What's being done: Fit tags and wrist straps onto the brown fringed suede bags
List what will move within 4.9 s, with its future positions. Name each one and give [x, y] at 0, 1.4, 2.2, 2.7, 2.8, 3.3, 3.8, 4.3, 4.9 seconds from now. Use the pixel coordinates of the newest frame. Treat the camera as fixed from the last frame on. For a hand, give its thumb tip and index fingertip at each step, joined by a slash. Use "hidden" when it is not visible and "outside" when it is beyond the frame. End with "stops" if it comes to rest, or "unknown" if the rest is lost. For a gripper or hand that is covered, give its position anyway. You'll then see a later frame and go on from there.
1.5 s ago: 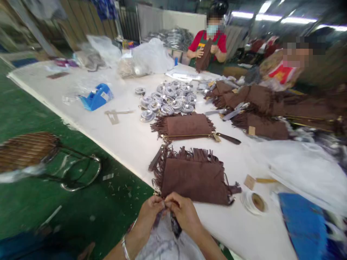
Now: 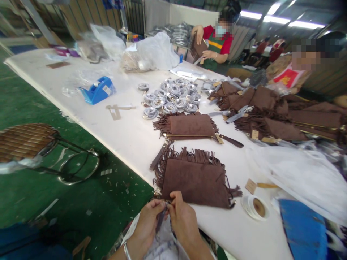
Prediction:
short strap in grey plastic wrap: [162, 217] [160, 222] stops
left hand: [167, 203]/[166, 206] [168, 209]/[167, 207] [167, 210]/[166, 208] [168, 212]/[168, 211] [167, 212]/[167, 210] [166, 211]/[166, 211] [166, 212]/[165, 214] [167, 210]/[166, 214] [165, 213]/[164, 216]
right hand: [174, 205]/[171, 198] [175, 208]/[172, 207] [170, 209]/[167, 211] [168, 210]/[166, 213] [168, 211]/[166, 212] [168, 210]/[166, 213] [166, 211]/[165, 213] [166, 211]/[165, 216] [167, 213]/[162, 214]

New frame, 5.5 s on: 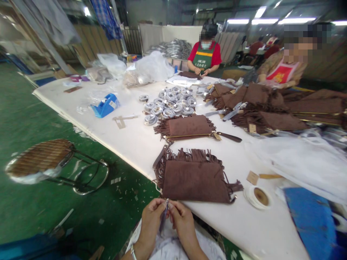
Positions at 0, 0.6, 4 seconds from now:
brown fringed suede bag: [194, 181] [194, 181] [207, 145]
left hand: [169, 203]/[167, 206] [168, 204]/[169, 204] [242, 159]/[251, 152]
right hand: [170, 203]/[166, 204] [170, 204]/[166, 203] outside

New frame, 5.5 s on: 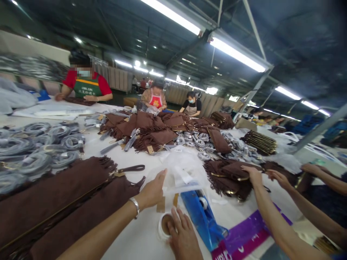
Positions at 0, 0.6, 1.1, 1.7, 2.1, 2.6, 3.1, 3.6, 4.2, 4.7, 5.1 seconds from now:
long clear plastic sleeve: [182, 189] [175, 192] [170, 192] [163, 206] outside hidden hidden hidden hidden hidden hidden
left hand: [159, 190]/[166, 171] [159, 201]/[168, 191] [154, 204]/[161, 202] [160, 224]/[162, 224] outside unknown
right hand: [166, 241]/[167, 224] [186, 180]/[183, 176] [181, 179]/[180, 182] [174, 202]/[169, 191] outside unknown

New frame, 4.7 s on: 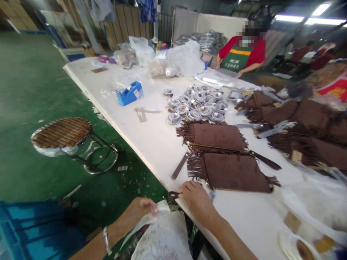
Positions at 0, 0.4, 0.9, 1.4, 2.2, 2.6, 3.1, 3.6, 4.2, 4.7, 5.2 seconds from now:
brown fringed suede bag: [233, 173] [233, 173] [233, 173] [233, 173] [224, 183] [223, 183] [224, 185] [219, 191] [218, 193] [219, 192] [217, 196]
dark brown wrist strap: [173, 196] [174, 199] [175, 202] [175, 203] [173, 218] [180, 223] [182, 229] [179, 229] [178, 235] [182, 239] [180, 237]
long clear plastic sleeve: [152, 215] [156, 212] [159, 209] [165, 211] [163, 227] [175, 230] [182, 235] [182, 235] [180, 241] [181, 244] [179, 252]
left hand: [157, 206]/[157, 214] [161, 203]/[160, 212] [163, 200]/[162, 210] [169, 204]/[170, 207] [164, 225]/[161, 228] [186, 224]/[180, 225] [196, 216]/[190, 221] [188, 234]/[183, 237] [189, 228]/[181, 231] [185, 237]/[181, 237] [181, 242]/[180, 243]
right hand: [181, 195]/[179, 196] [183, 196]/[182, 199] [183, 197]/[181, 200] [185, 200]/[180, 203] [199, 207]/[193, 204] [202, 206]/[198, 209] [206, 208]/[199, 206] [189, 217]/[189, 212] [200, 228]/[195, 223] [197, 222]/[192, 225] [185, 222]/[185, 226]

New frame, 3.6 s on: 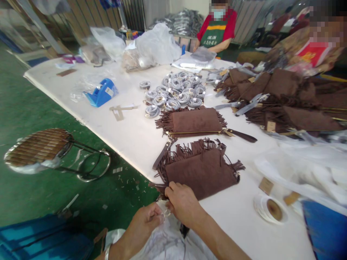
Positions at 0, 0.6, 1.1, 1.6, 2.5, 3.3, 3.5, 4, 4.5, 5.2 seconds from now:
brown fringed suede bag: [198, 172] [197, 175] [196, 175] [192, 181] [188, 185] [199, 182] stops
dark brown wrist strap: [161, 214] [160, 219] [165, 223] [162, 222] [156, 221] [154, 234] [154, 234] [152, 232] [157, 230] [163, 224]
long clear plastic sleeve: [160, 218] [158, 224] [163, 227] [162, 233] [159, 230] [150, 240] [151, 238] [149, 236] [154, 234] [161, 228]
left hand: [165, 217]/[162, 220] [165, 211]/[161, 216] [167, 219]/[164, 220] [163, 225]/[162, 225] [162, 223]/[158, 223] unknown
right hand: [168, 201]/[168, 197] [179, 208]/[174, 205] [173, 204]/[170, 207] [164, 207]/[165, 210] [167, 191]/[167, 186] [176, 232]/[172, 213] [175, 232]/[176, 210] [178, 225]/[174, 210] [174, 227]/[172, 209] [176, 220]/[172, 209]

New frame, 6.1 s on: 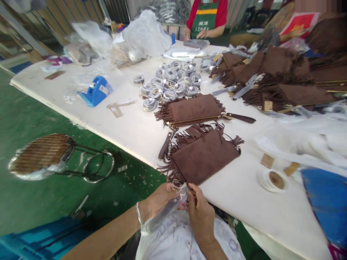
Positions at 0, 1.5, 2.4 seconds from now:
dark brown wrist strap: [168, 209] [180, 191] [173, 207]
right hand: [190, 193]/[189, 186] [196, 187]/[187, 177] [184, 197]/[183, 202]

